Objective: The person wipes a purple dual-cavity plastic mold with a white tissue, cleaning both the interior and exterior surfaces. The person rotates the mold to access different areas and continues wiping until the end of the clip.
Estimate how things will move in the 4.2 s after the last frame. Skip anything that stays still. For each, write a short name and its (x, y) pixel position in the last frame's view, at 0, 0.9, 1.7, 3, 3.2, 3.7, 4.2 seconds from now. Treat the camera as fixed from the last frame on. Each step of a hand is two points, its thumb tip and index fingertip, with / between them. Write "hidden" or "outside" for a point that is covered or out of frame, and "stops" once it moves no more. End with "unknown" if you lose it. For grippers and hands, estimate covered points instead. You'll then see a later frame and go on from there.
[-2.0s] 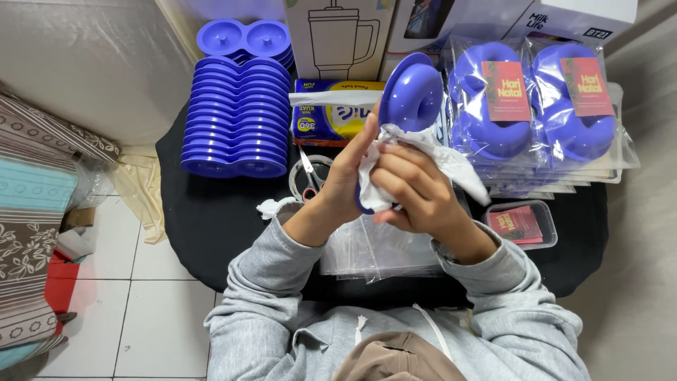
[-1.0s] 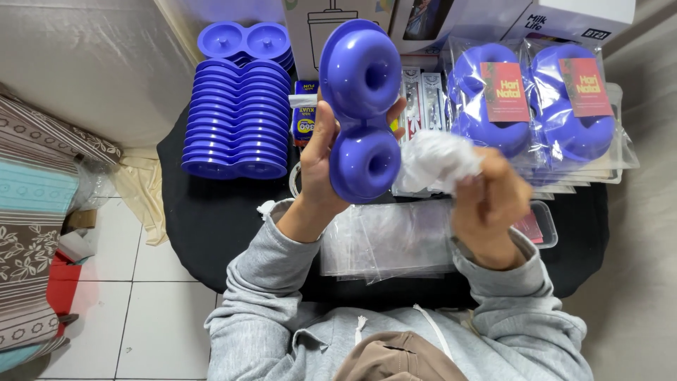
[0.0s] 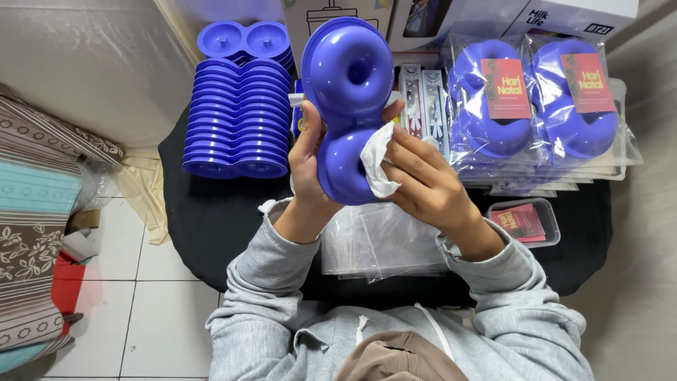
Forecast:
purple dual-cavity plastic mold: (348, 112) (381, 125) (300, 107) (395, 176) (390, 170) (393, 184) (394, 168)
white tissue: (379, 161) (399, 164) (381, 170) (470, 130) (511, 129) (431, 149) (480, 147)
left hand: (308, 107)/(366, 86) (348, 119)/(363, 81) (279, 138)/(254, 96) (384, 201)/(420, 112) (376, 190)/(415, 99) (388, 207)/(426, 125) (367, 202)/(404, 105)
right hand: (375, 190)/(381, 170) (388, 194)/(389, 183) (367, 196)/(366, 207) (490, 139)/(477, 138) (519, 146)/(508, 122) (436, 153)/(434, 145) (493, 142)/(493, 151)

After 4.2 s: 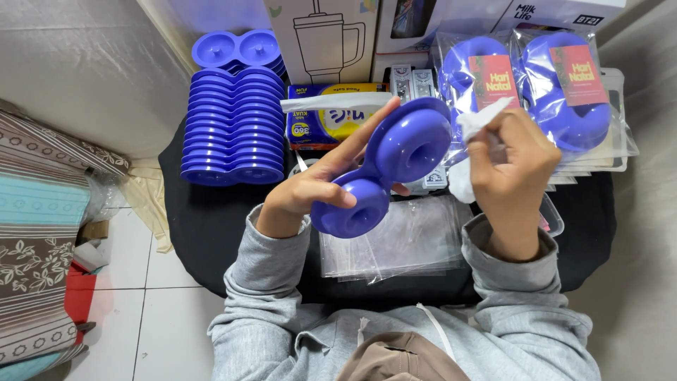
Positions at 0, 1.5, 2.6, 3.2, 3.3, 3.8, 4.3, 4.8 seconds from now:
purple dual-cavity plastic mold: (382, 168) (382, 153) (371, 176) (384, 173) (379, 180) (359, 156) (361, 162) (362, 163)
white tissue: (471, 143) (456, 94) (419, 130) (488, 122) (405, 112) (475, 124) (387, 159) (425, 145)
left hand: (355, 203)/(390, 104) (364, 180)/(384, 79) (357, 202)/(392, 105) (369, 193)/(404, 105) (371, 197)/(392, 113) (332, 180)/(363, 82) (350, 188)/(373, 94) (346, 186)/(371, 92)
right hand: (483, 137)/(484, 146) (467, 113)/(456, 91) (434, 149)/(419, 138) (487, 139)/(513, 120) (418, 154)/(420, 112) (509, 137)/(485, 113) (405, 183)/(385, 187) (463, 145)/(447, 139)

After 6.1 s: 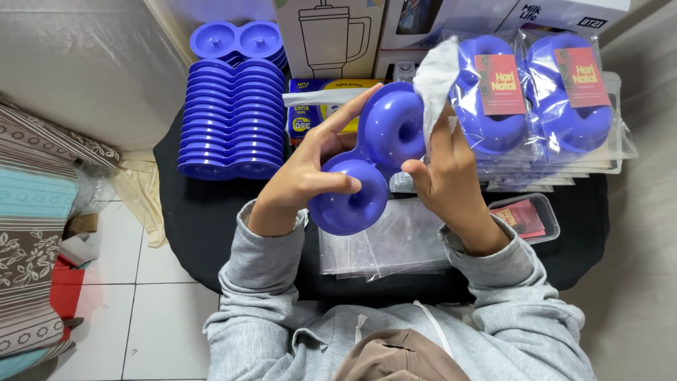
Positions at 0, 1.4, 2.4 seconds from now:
purple dual-cavity plastic mold: (371, 159) (315, 102) (343, 91)
white tissue: (436, 85) (354, 172) (358, 181)
left hand: (366, 184)/(381, 87) (320, 133)/(272, 34) (328, 98)/(333, 49)
right hand: (408, 168)/(442, 97) (361, 153)/(359, 162) (344, 179)/(360, 109)

